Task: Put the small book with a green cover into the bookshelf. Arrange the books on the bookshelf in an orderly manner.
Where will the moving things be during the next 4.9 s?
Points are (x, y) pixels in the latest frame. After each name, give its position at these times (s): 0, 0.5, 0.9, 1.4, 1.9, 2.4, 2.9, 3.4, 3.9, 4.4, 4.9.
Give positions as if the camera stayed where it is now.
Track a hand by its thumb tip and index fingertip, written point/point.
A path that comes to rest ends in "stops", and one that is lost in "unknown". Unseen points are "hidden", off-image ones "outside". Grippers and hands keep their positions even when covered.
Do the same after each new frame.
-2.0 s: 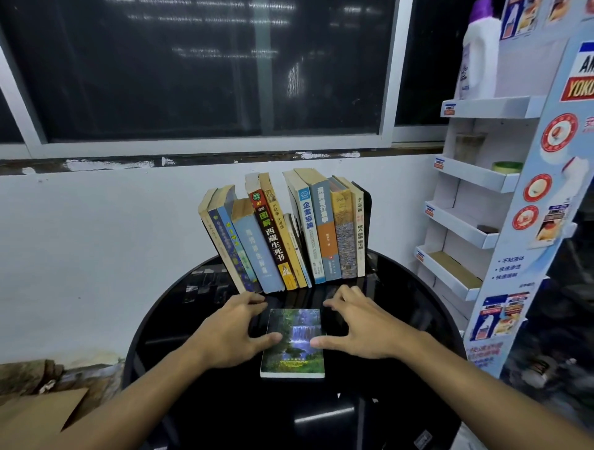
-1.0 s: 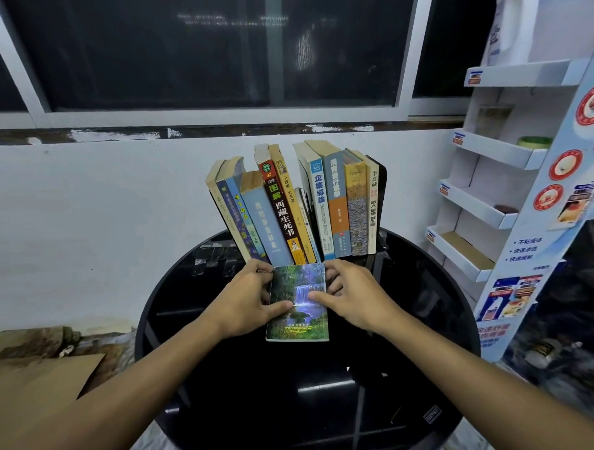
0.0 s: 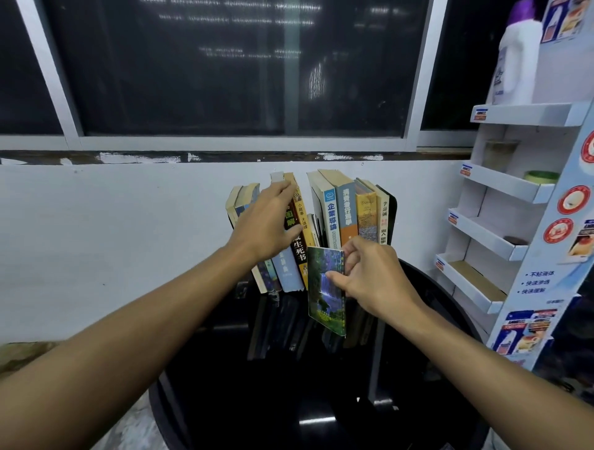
small green book with a waterfall cover: (327, 290) (332, 266) (327, 243) (319, 226) (322, 241) (325, 252) stops
left hand: (303, 225)/(294, 178) (303, 215)/(295, 189) (298, 214)/(297, 186) (291, 215)/(294, 190) (289, 215)/(293, 197) (292, 213)/(294, 189) (294, 214)/(295, 197) (300, 217)/(296, 185) (281, 271)/(250, 224) (271, 275)/(232, 234) (292, 268)/(248, 229)
right hand: (327, 272)/(341, 257) (332, 247)/(345, 232) (326, 226)/(337, 212) (318, 209)/(325, 197) (317, 241)/(321, 222) (321, 254)/(316, 227) (320, 249)/(317, 222) (319, 251)/(317, 218) (302, 231)/(299, 201) (249, 215)/(228, 191) (268, 211)/(245, 194)

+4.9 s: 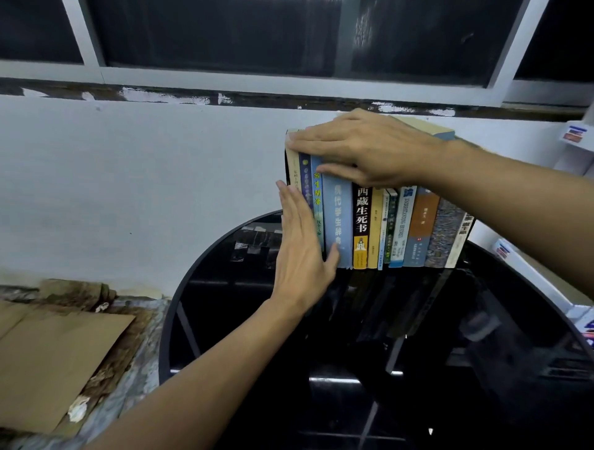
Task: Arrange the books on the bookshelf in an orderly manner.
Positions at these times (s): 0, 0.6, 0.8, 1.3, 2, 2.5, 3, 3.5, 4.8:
left hand: (341, 241)/(289, 185) (354, 227)/(299, 190) (354, 225)/(300, 190) (358, 223)/(300, 189) (357, 219)/(300, 188) (355, 219)/(298, 190) (363, 223)/(315, 184) (358, 217)/(330, 184) (387, 221)/(345, 179)
right hand: (321, 163)/(291, 136) (328, 183)/(296, 149) (329, 186)/(299, 152) (335, 183)/(301, 145) (332, 182)/(299, 144) (332, 180)/(302, 138) (354, 184)/(318, 137) (360, 189)/(321, 138) (389, 204)/(367, 115)

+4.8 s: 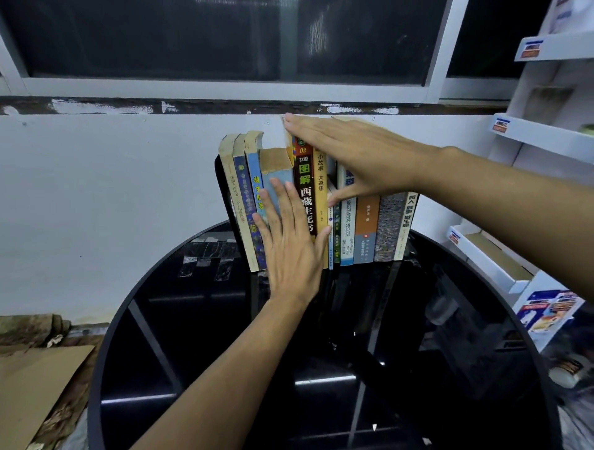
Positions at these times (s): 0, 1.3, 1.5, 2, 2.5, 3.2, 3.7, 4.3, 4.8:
left hand: (330, 221)/(284, 183) (335, 221)/(284, 182) (334, 223)/(285, 182) (351, 220)/(308, 178) (352, 221)/(308, 179) (352, 223)/(308, 180) (349, 225)/(308, 180) (356, 222)/(313, 181) (342, 212)/(312, 180)
right hand: (329, 204)/(295, 117) (327, 204)/(297, 120) (342, 201)/(313, 118) (354, 192)/(341, 124) (352, 197)/(346, 134) (348, 224)/(332, 193) (354, 217)/(331, 194) (356, 169)/(349, 122) (347, 171)/(342, 124)

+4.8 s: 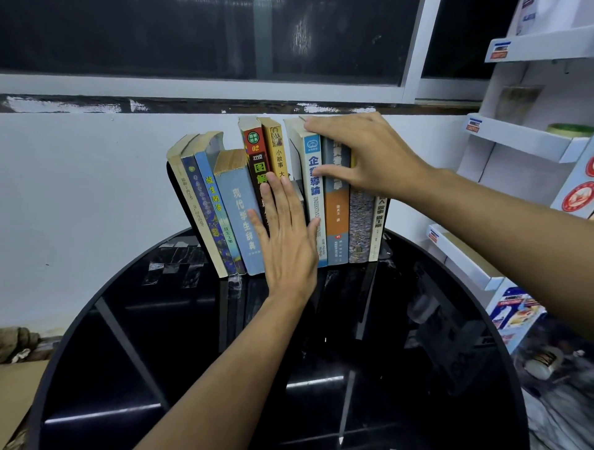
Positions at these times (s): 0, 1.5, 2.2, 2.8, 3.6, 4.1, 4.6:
left hand: (313, 213)/(279, 180) (344, 217)/(311, 179) (345, 219)/(313, 180) (362, 216)/(329, 176) (381, 223)/(342, 178) (379, 228)/(342, 179) (378, 228)/(342, 178)
right hand: (315, 171)/(309, 122) (343, 182)/(333, 123) (353, 183)/(340, 118) (362, 179)/(348, 119) (378, 193)/(366, 126) (383, 194)/(371, 133) (382, 194)/(370, 133)

